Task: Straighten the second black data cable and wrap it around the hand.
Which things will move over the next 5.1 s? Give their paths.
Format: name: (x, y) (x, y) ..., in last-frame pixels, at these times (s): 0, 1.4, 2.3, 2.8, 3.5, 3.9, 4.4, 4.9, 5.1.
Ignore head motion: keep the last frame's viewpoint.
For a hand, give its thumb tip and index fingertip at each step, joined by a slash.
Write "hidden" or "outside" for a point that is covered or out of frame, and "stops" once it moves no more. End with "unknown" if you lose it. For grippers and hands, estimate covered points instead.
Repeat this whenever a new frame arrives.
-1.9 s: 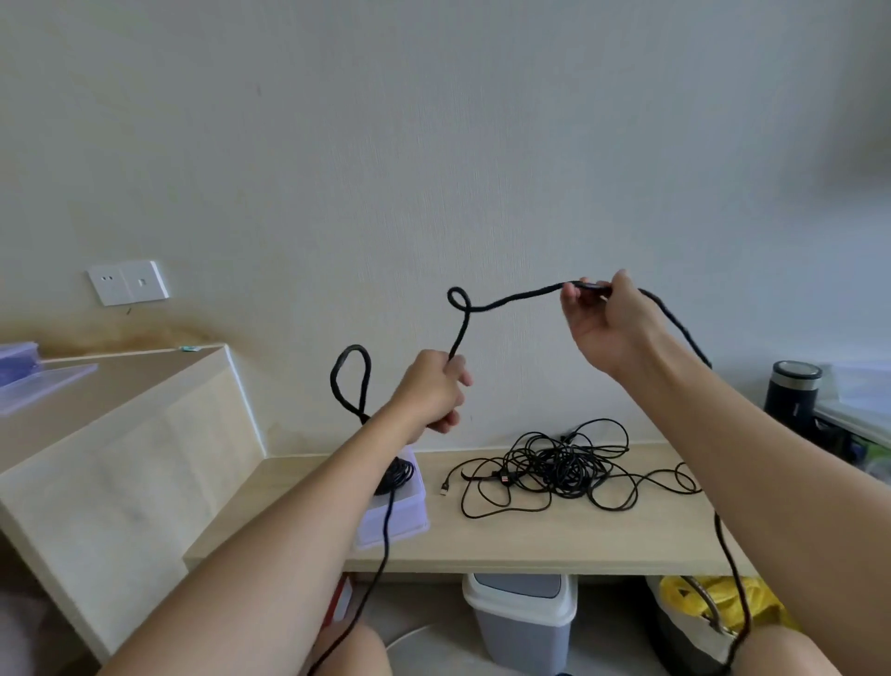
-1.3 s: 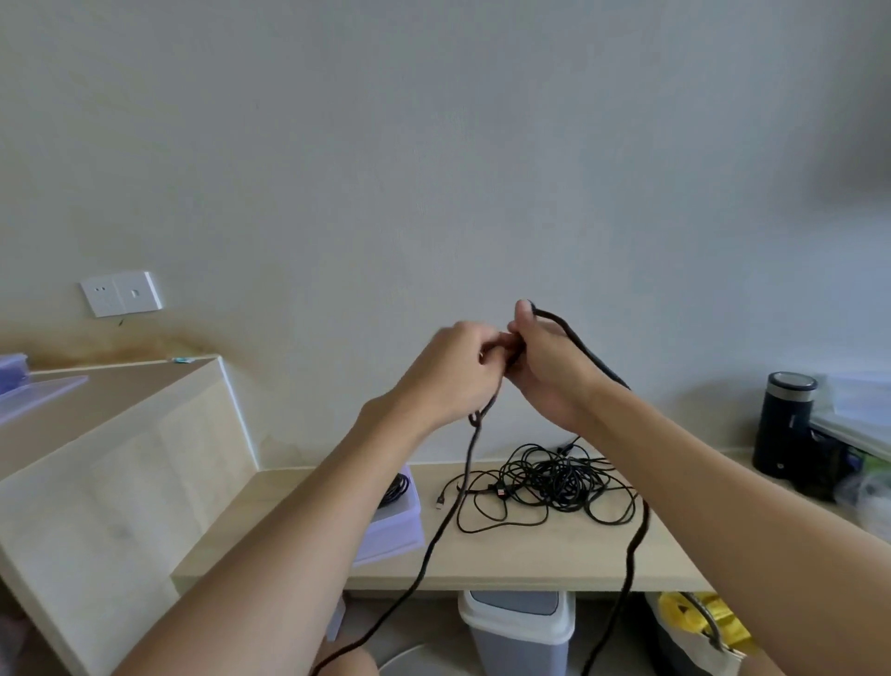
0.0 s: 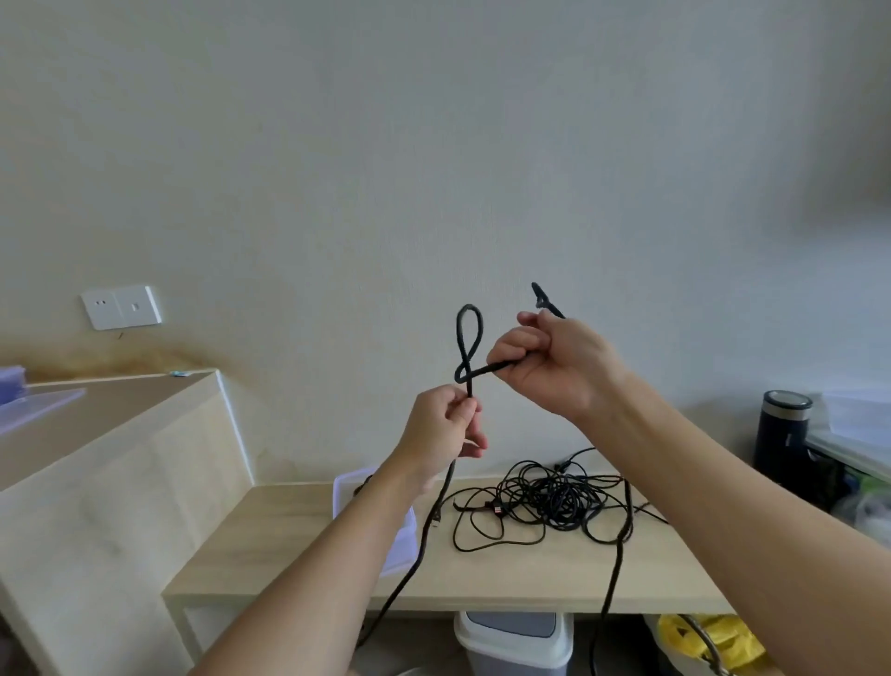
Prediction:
long black data cable: (480, 371) (497, 373) (487, 412) (475, 400) (499, 390) (484, 361) (464, 361) (486, 340) (473, 340)
left hand: (464, 402)/(474, 413) (484, 382)/(492, 392) (478, 380)/(488, 407) (377, 481)/(376, 474) (489, 419)/(502, 445) (511, 381)/(531, 409) (450, 377)/(465, 387) (478, 351)/(490, 361) (452, 341)/(463, 363)
right hand: (535, 313)/(526, 317) (539, 344)/(522, 340) (508, 386)/(514, 367) (528, 352)/(508, 353) (521, 335)/(499, 349) (510, 335)/(481, 356) (500, 312)/(470, 344) (531, 308)/(509, 326) (507, 326)/(490, 340)

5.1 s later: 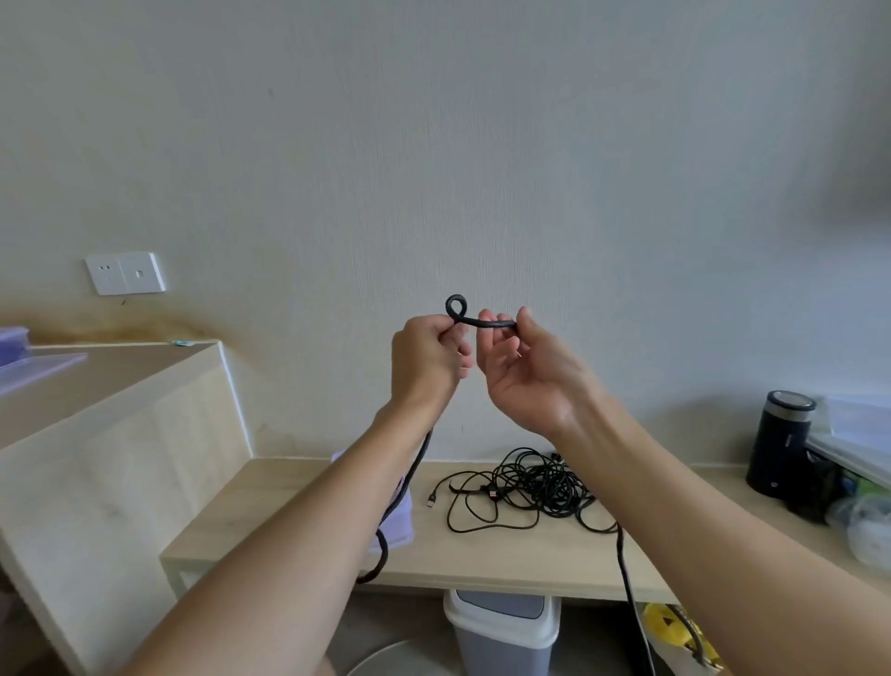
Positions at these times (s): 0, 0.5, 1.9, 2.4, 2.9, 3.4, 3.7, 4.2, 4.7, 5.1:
long black data cable: (480, 322) (517, 342) (494, 364) (491, 362) (505, 364) (513, 360) (512, 364) (527, 360) (532, 348) (546, 366)
left hand: (459, 322)/(469, 345) (483, 372)/(478, 377) (462, 403)/(462, 422) (428, 422)/(438, 427) (442, 413)/(447, 434) (466, 414)/(466, 434) (467, 393)/(466, 422) (478, 395)/(491, 415) (478, 362)/(450, 407) (526, 385)/(526, 413)
right hand: (516, 309)/(498, 321) (596, 291)/(577, 303) (557, 323)/(562, 310) (570, 325)/(569, 310) (570, 340)/(568, 324) (567, 337)/(563, 320) (578, 333)/(561, 322) (579, 336)/(550, 326) (595, 346)/(579, 329) (564, 354)/(550, 341)

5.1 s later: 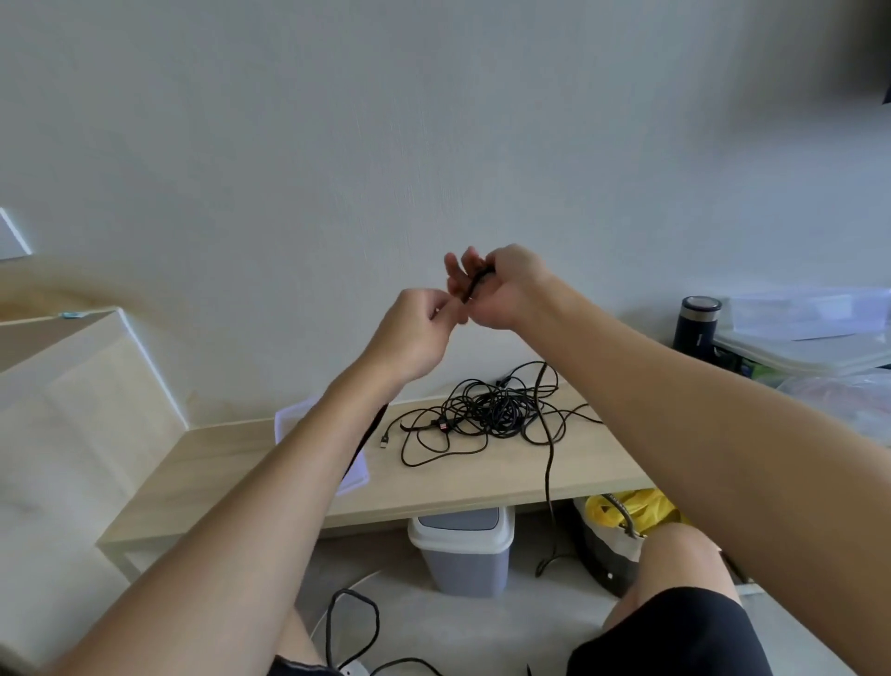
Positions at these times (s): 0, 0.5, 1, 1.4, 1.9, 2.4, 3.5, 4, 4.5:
long black data cable: (473, 286) (472, 298) (453, 290) (455, 310) (440, 345) (450, 363) (424, 473) (423, 425) (428, 426)
left hand: (454, 307)/(456, 335) (438, 333)/(447, 349) (410, 306)/(407, 345) (464, 322)/(467, 350) (446, 354)/(445, 379) (430, 384)/(439, 407) (438, 395)/(430, 424) (431, 382)/(457, 375) (425, 394)/(420, 368)
right hand: (492, 273)/(475, 259) (496, 267)/(474, 261) (500, 292)/(481, 283) (450, 305)/(444, 296) (447, 320)/(444, 314) (469, 337)/(464, 330) (434, 422)/(429, 417) (429, 404)/(432, 408) (428, 398)/(425, 408)

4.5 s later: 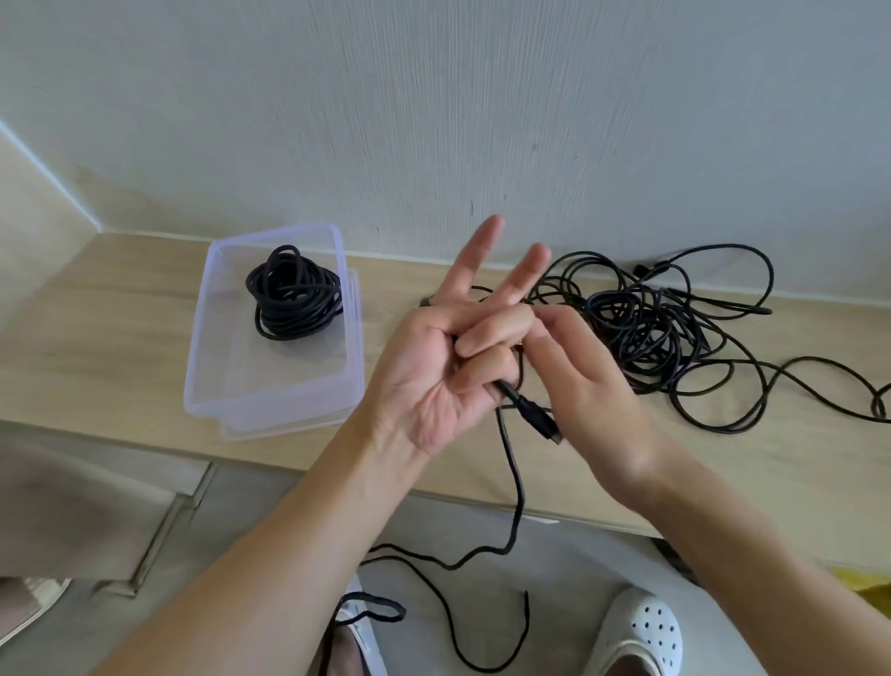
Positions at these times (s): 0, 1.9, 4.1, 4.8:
long black data cable: (507, 392) (538, 430) (504, 414) (484, 390)
left hand: (521, 319)/(515, 229) (557, 353)/(588, 274) (545, 404)/(555, 240) (499, 439)/(555, 433)
right hand: (519, 317)/(506, 339) (508, 379)/(505, 404) (503, 393)/(514, 424) (520, 365)/(534, 379)

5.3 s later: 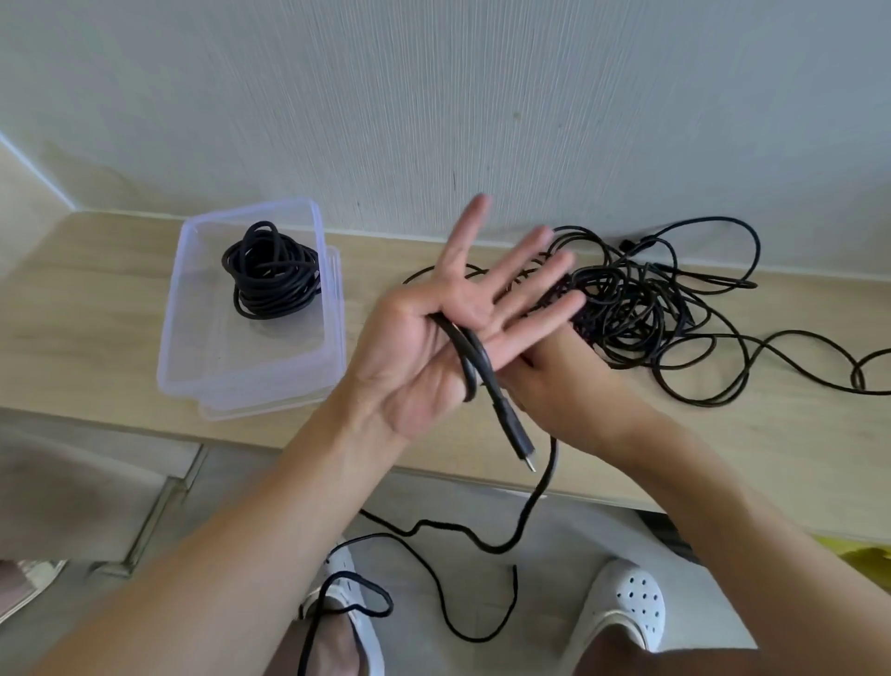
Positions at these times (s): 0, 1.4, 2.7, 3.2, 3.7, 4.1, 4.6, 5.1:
long black data cable: (471, 355) (498, 361) (502, 371) (457, 306) (468, 365) (471, 321) (426, 307) (405, 232)
left hand: (508, 339)/(523, 183) (544, 362)/(573, 221) (519, 466)/(629, 424) (472, 331)/(488, 194) (480, 423)/(488, 421) (493, 334)/(597, 237) (475, 350)/(520, 216) (461, 336)/(464, 358)
right hand: (489, 342)/(501, 374) (520, 366)/(524, 379) (535, 309)/(521, 323) (478, 371)/(493, 406) (504, 332)/(512, 359) (498, 337)/(504, 369) (487, 420)/(464, 388) (518, 251)/(467, 230)

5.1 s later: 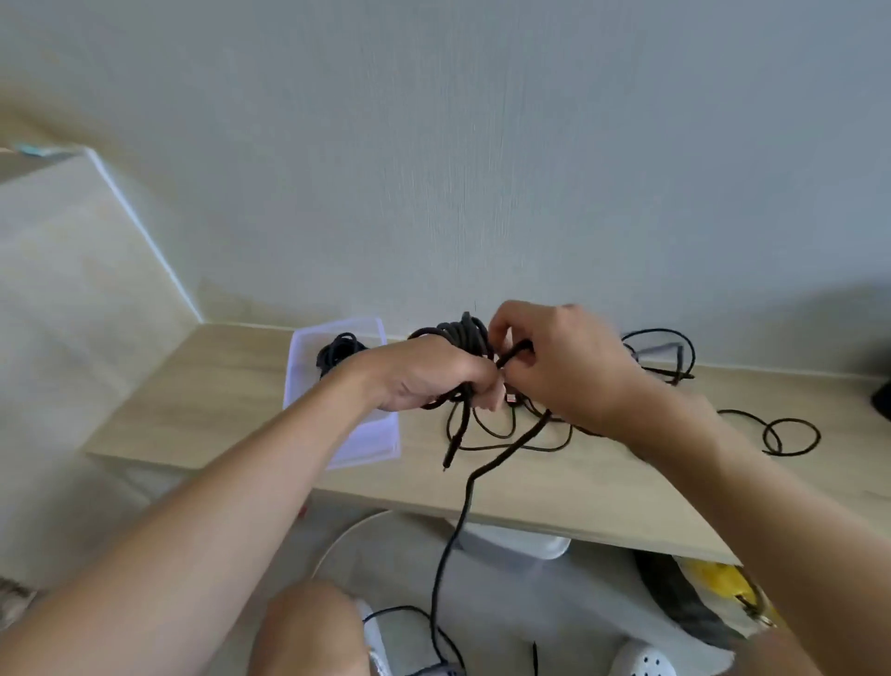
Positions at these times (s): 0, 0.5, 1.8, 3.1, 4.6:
long black data cable: (462, 348) (419, 258) (370, 191) (550, 203) (648, 243)
left hand: (489, 396)/(490, 408) (495, 153)/(465, 244) (467, 18)/(462, 108) unknown
right hand: (515, 357)/(490, 347) (605, 251)/(614, 230) (556, 353)/(525, 349) (542, 224)/(548, 206) (564, 281)/(577, 331)

